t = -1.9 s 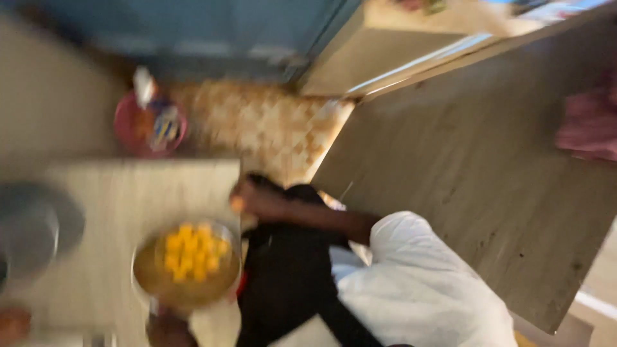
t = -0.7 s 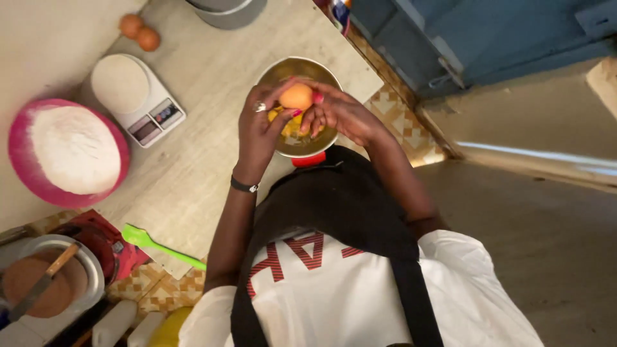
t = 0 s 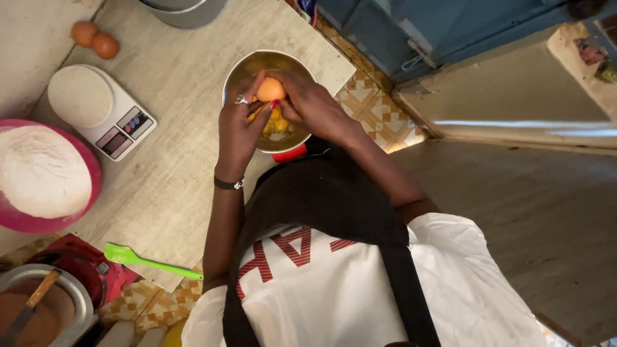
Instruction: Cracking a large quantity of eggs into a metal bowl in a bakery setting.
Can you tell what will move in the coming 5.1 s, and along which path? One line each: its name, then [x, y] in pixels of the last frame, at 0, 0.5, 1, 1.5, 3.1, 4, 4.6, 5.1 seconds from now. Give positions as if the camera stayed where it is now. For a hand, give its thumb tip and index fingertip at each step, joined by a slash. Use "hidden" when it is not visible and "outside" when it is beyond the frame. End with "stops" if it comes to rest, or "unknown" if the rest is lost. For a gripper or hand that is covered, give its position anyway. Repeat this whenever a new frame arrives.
brown egg: [105, 45] [105, 45] [105, 45] [105, 45] hidden [265, 91] [347, 80] [332, 102]
left hand: [272, 105]/[261, 73] [267, 108]/[258, 74] [254, 108]/[266, 74] [267, 95]/[260, 66] unknown
right hand: [273, 104]/[267, 73] [283, 108]/[269, 81] [301, 103]/[273, 80] [290, 81]/[276, 72] [408, 106]/[403, 101] [323, 75]/[300, 65] [344, 81]/[357, 65] [327, 105]/[342, 91]

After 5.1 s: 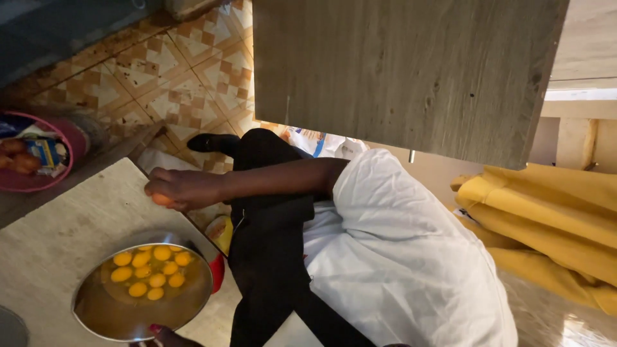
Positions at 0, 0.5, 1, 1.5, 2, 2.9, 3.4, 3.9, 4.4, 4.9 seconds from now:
brown egg: [162, 199] [162, 207] [162, 206] [148, 225] [124, 257] outside outside outside outside outside
right hand: [164, 209]/[148, 192] [171, 215]/[154, 199] [171, 213]/[155, 197] [169, 221]/[152, 203] [148, 228]/[130, 212] outside [148, 335]/outside [147, 320]/outside [113, 337]/outside [93, 320]/[103, 329]

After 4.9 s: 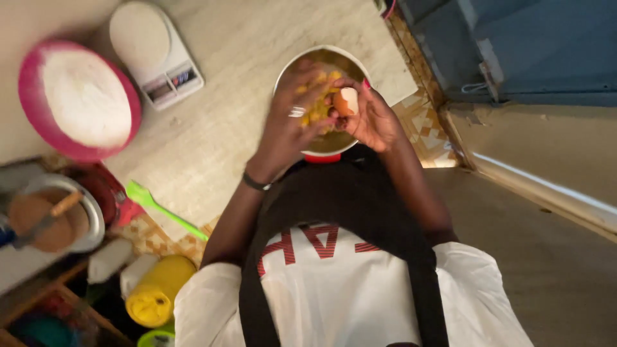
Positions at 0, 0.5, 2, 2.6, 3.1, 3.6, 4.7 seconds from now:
brown egg: hidden outside [392, 116] [352, 115] [307, 119] [312, 113] [310, 119]
left hand: [336, 118]/[331, 80] outside [254, 123]/[238, 93] [332, 137]/[339, 106] [308, 130]/[307, 102] [316, 125]/[310, 93] [295, 128]/[310, 94]
right hand: [364, 85]/[337, 86] outside [378, 116]/[394, 103] [365, 114]/[354, 106] [316, 131]/[315, 94] [319, 121]/[313, 95] [333, 123]/[315, 104]

